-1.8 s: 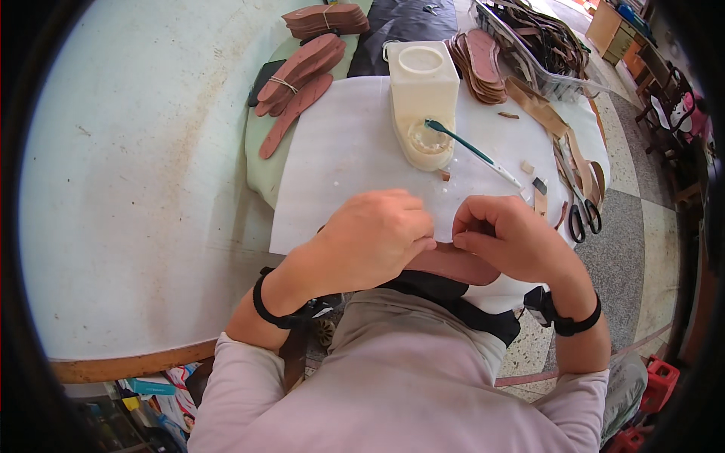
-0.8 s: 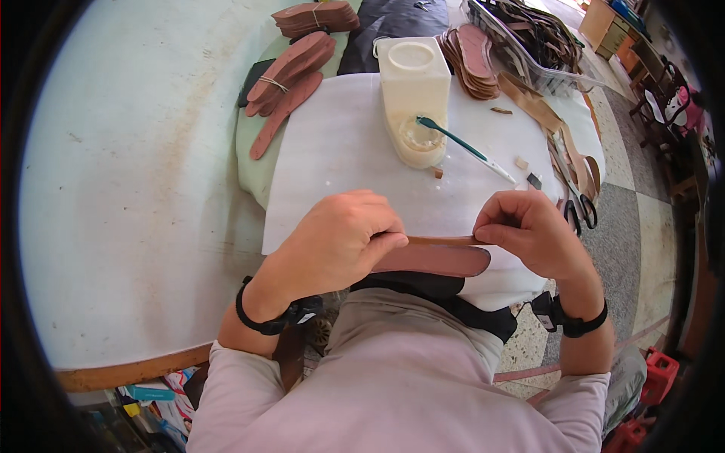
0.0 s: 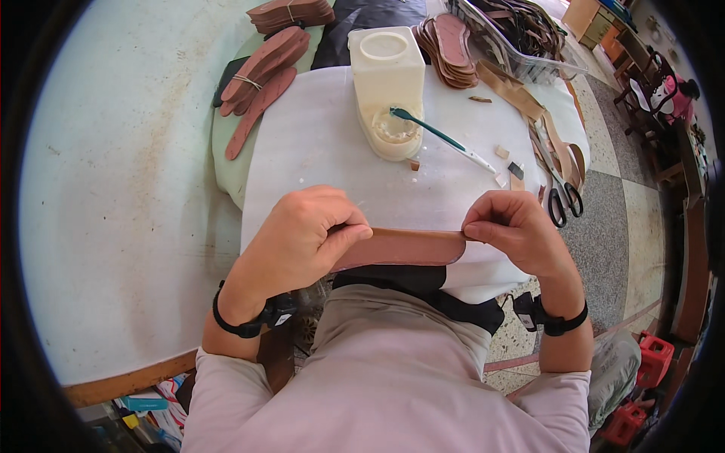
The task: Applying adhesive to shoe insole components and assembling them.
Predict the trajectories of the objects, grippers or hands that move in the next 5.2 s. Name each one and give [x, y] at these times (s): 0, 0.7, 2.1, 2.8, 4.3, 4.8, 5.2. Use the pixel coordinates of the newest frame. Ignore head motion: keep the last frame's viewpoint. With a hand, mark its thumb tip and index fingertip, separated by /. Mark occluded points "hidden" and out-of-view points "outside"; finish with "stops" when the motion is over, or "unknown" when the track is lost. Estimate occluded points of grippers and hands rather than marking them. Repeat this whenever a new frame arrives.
pinkish-brown insole: [379, 249] [378, 237] [380, 233] [380, 229] [341, 200] [360, 196] [365, 203]
tan leather edging strip: [419, 232] [418, 222] [431, 217] [440, 209] [403, 159] [405, 160] [409, 164]
left hand: [361, 230]/[357, 229] [365, 220]/[357, 215] [395, 213]/[390, 209] [396, 203]/[385, 199] [351, 159]/[343, 162] [355, 161]/[345, 164] [355, 170]/[347, 178]
right hand: [467, 230]/[467, 228] [466, 227]/[468, 225] [467, 215]/[466, 219] [498, 210]/[492, 214] [441, 189]/[429, 184] [409, 199]/[408, 195] [411, 199]/[411, 202]

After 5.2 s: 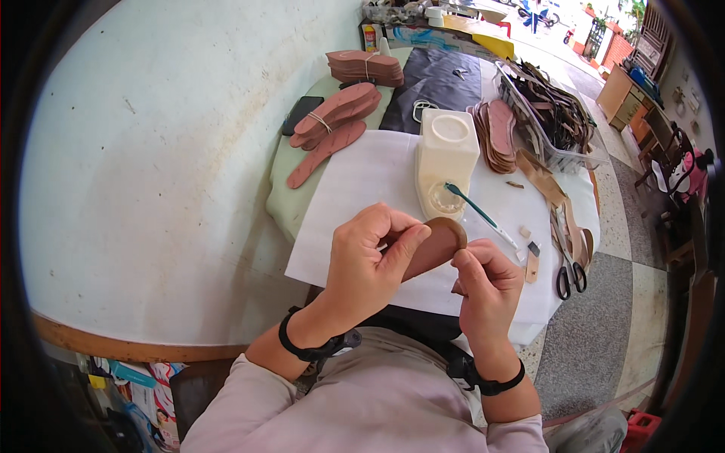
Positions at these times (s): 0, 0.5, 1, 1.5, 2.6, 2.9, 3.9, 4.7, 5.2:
pinkish-brown insole: [421, 254] [412, 293] [384, 269] [386, 270] [392, 269] [397, 270] [406, 275] [414, 274] [416, 274]
tan leather edging strip: [460, 231] [461, 238] [431, 236] [429, 235] [429, 247] [429, 247] [427, 239] [428, 243] [429, 246]
left hand: [423, 228]/[414, 232] [458, 234]/[456, 231] [403, 198]/[401, 208] [396, 196]/[396, 208] [408, 213]/[408, 221] [406, 211]/[409, 219] [405, 204]/[408, 212] [407, 199]/[409, 209] [411, 200]/[413, 210]
right hand: [455, 258]/[455, 260] [454, 250]/[456, 252] [470, 247]/[456, 245] [468, 244]/[458, 248] [452, 252]/[446, 248] [450, 249]/[447, 249] [437, 260]/[443, 264] [432, 268]/[437, 271] [433, 270]/[439, 275]

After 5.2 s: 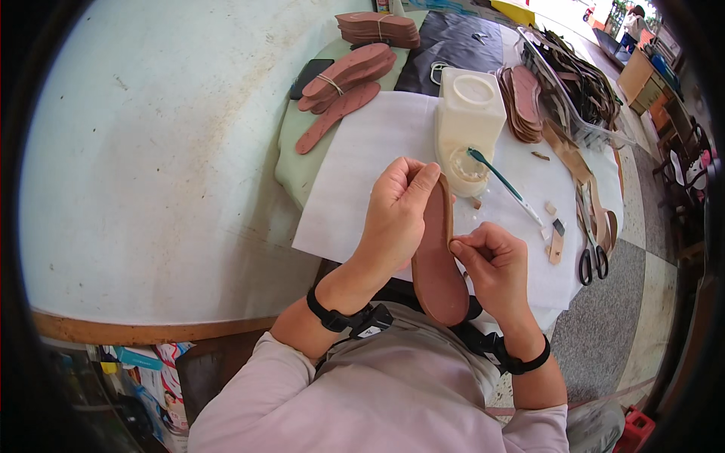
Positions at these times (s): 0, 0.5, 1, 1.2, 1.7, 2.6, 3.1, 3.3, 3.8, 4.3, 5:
pinkish-brown insole: [435, 249] [437, 246] [437, 249] [431, 239] [433, 235] [435, 238] [436, 223] [434, 226] [425, 221] [419, 218] [418, 216]
tan leather edging strip: [450, 217] [453, 215] [454, 231] [451, 235] [455, 234] [451, 236] [454, 236] [453, 241] stops
left hand: [432, 166]/[434, 177] [447, 173]/[444, 179] [456, 206]/[440, 179] [450, 196]/[435, 170] [448, 189]/[431, 165] [452, 190]/[434, 166] [455, 225]/[436, 188] [455, 230]/[439, 192] [441, 210]/[430, 183] [432, 200]/[421, 179] [431, 196]/[421, 176]
right hand: [453, 245]/[459, 250] [452, 245]/[456, 247] [456, 240]/[457, 242] [470, 236]/[466, 244] [470, 243]/[469, 242] [458, 256]/[458, 255] [461, 249]/[460, 248] [458, 249]/[459, 250] [469, 251]/[471, 245] [471, 255]/[473, 255] [472, 267]/[473, 272]

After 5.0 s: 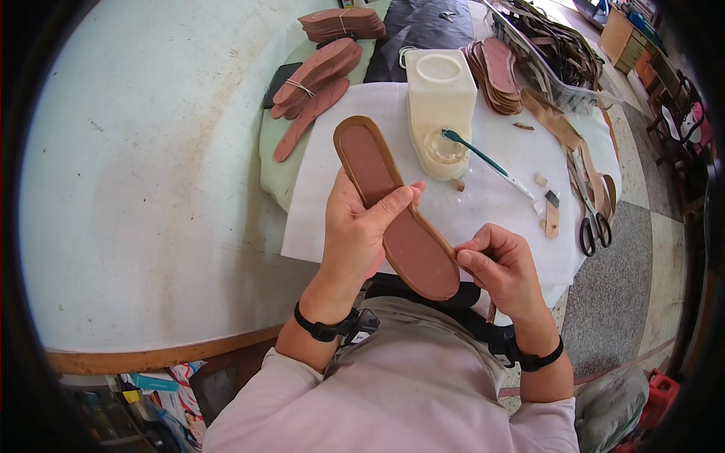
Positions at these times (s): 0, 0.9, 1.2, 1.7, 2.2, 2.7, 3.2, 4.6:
pinkish-brown insole: [394, 208] [399, 192] [392, 188] [375, 184] [376, 183] [375, 183] [373, 185] [437, 269]
tan leather edging strip: [436, 233] [442, 226] [440, 226] [442, 235] [443, 231] [440, 225] [441, 220] [461, 260]
left hand: [403, 185]/[391, 166] [424, 190]/[406, 168] [427, 200]/[407, 177] [403, 182]/[387, 169] [400, 176]/[388, 166] [398, 172]/[387, 167] [375, 175]/[363, 157] [441, 251]/[435, 251]
right hand: [460, 253]/[463, 258] [454, 244]/[455, 245] [452, 240]/[453, 240] [462, 239]/[461, 244] [460, 246]/[465, 251] [454, 248]/[457, 253] [453, 238]/[456, 240] [475, 254]/[475, 256]

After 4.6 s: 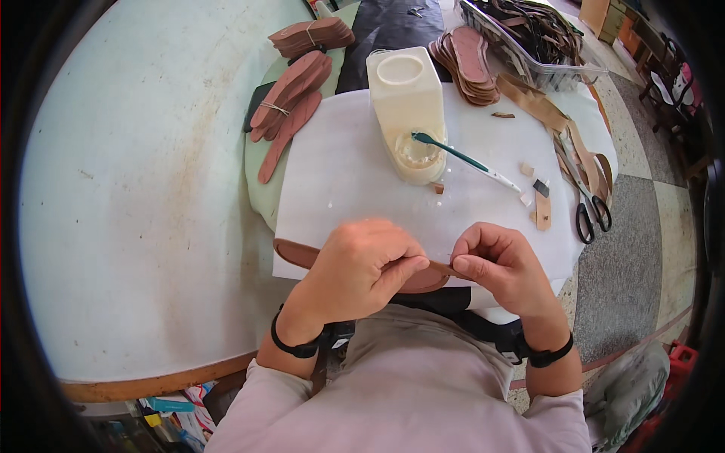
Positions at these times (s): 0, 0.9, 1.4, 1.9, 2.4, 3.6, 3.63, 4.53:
pinkish-brown insole: [417, 279] [415, 278] [420, 288] [413, 283] [339, 290] [426, 272] [427, 273] [436, 272]
tan leather edging strip: [442, 267] [440, 251] [438, 263] [450, 267] [452, 293] [476, 249] [476, 249] [491, 332]
left hand: [420, 260]/[414, 261] [421, 249]/[416, 250] [429, 261]/[425, 257] [426, 255]/[423, 252] [444, 290]/[438, 285] [416, 276]/[438, 235] [411, 272]/[437, 234] [436, 268]/[467, 236]
right hand: [456, 260]/[457, 261] [453, 257]/[455, 259] [441, 264]/[443, 262] [458, 256]/[461, 248] [455, 299]/[459, 296] [508, 269]/[512, 274] [507, 271]/[511, 276] [489, 278]/[496, 284]

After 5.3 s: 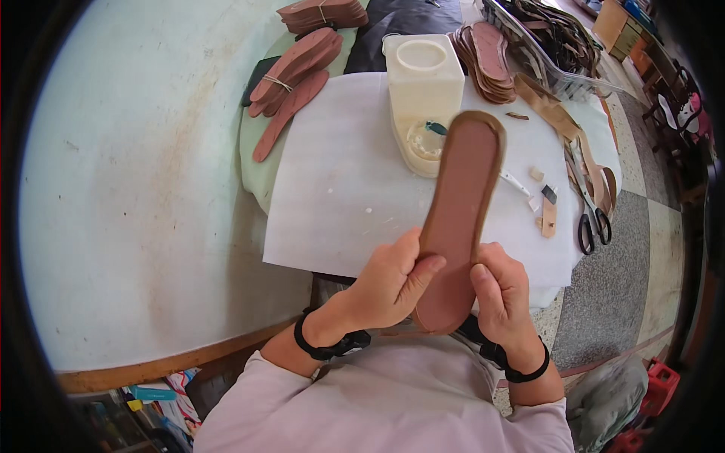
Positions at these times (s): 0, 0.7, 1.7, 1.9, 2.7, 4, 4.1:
pinkish-brown insole: [457, 221] [463, 241] [460, 250] [466, 264] [466, 291] [451, 304] [451, 289]
tan leather edging strip: [480, 226] [491, 230] [491, 239] [506, 240] [482, 301] [437, 271] [425, 252]
left hand: [437, 256]/[435, 239] [441, 272]/[424, 267] [442, 279]/[435, 272] [448, 285]/[445, 278] [439, 309]/[416, 303] [379, 244]/[412, 260] [344, 208]/[399, 234]
right hand: [472, 269]/[478, 283] [480, 245]/[463, 246] [475, 262]/[464, 275] [494, 248]/[483, 269] [534, 229]/[527, 250] [518, 296]/[520, 300] [525, 287]/[525, 293]

